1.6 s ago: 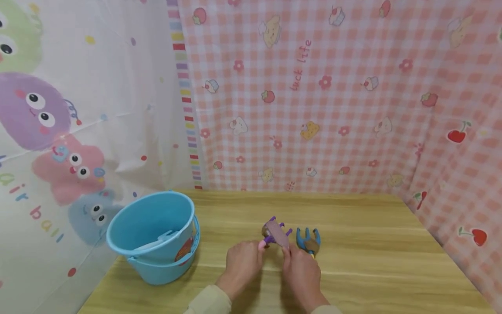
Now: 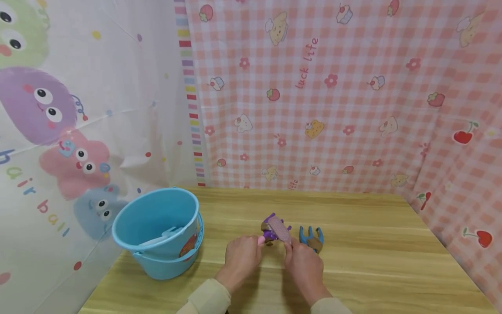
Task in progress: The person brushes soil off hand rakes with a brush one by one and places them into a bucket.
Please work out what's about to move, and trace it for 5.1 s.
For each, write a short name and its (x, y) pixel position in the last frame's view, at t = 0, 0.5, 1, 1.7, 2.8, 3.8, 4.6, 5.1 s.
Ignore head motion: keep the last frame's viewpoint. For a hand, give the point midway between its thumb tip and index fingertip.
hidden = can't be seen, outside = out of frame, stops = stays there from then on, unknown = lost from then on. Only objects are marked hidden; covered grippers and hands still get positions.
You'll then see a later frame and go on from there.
left hand: (258, 242) (255, 244) (257, 245) (256, 247) (258, 248) (259, 248) (257, 250) (257, 252)

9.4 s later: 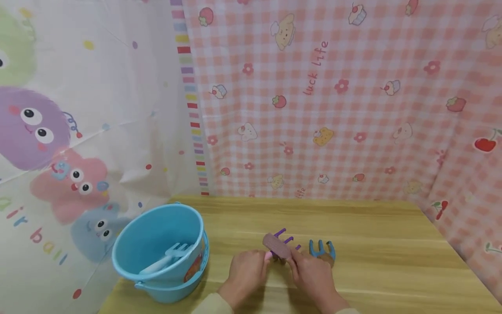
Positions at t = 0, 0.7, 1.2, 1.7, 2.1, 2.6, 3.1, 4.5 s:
pink cleaning brush: (282, 249) (287, 243) (291, 241) (292, 242) (302, 239) (288, 243) (306, 242) (304, 246)
right hand: (289, 249) (290, 247) (293, 244) (295, 247) (301, 243) (290, 247) (305, 245) (303, 248)

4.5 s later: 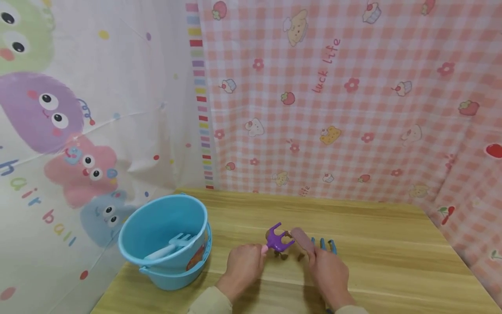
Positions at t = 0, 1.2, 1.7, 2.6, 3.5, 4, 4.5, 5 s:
purple hand rake with pink handle: (271, 244) (271, 246) (273, 245) (277, 252) (278, 253) (277, 252) stops
pink cleaning brush: (306, 243) (296, 244) (294, 237) (286, 244) (291, 240) (287, 239) (298, 238) (302, 238)
right hand: (306, 246) (299, 248) (295, 242) (291, 247) (294, 244) (292, 243) (299, 241) (302, 241)

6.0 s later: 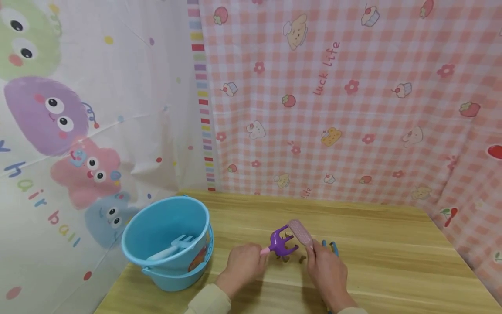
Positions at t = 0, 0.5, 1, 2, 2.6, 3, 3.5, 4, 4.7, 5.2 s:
purple hand rake with pink handle: (273, 247) (275, 247) (275, 250) (274, 244) (268, 238) stops
pink cleaning brush: (304, 236) (288, 243) (300, 239) (297, 235) (299, 234) (290, 238) (294, 242) (291, 242) (294, 243) (296, 239)
right hand: (304, 240) (294, 244) (300, 243) (299, 238) (301, 238) (295, 242) (297, 248) (295, 247) (298, 250) (298, 243)

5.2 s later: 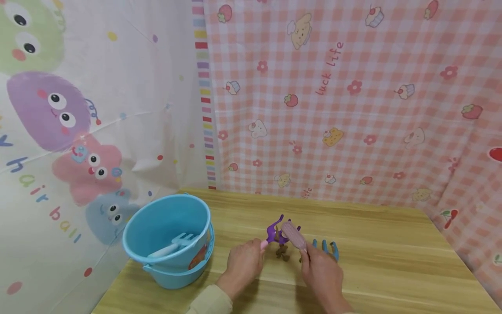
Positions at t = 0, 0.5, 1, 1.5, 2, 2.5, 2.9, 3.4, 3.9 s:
purple hand rake with pink handle: (271, 237) (270, 238) (272, 242) (274, 244) (276, 245) (276, 246) (270, 235) (276, 243) (269, 241)

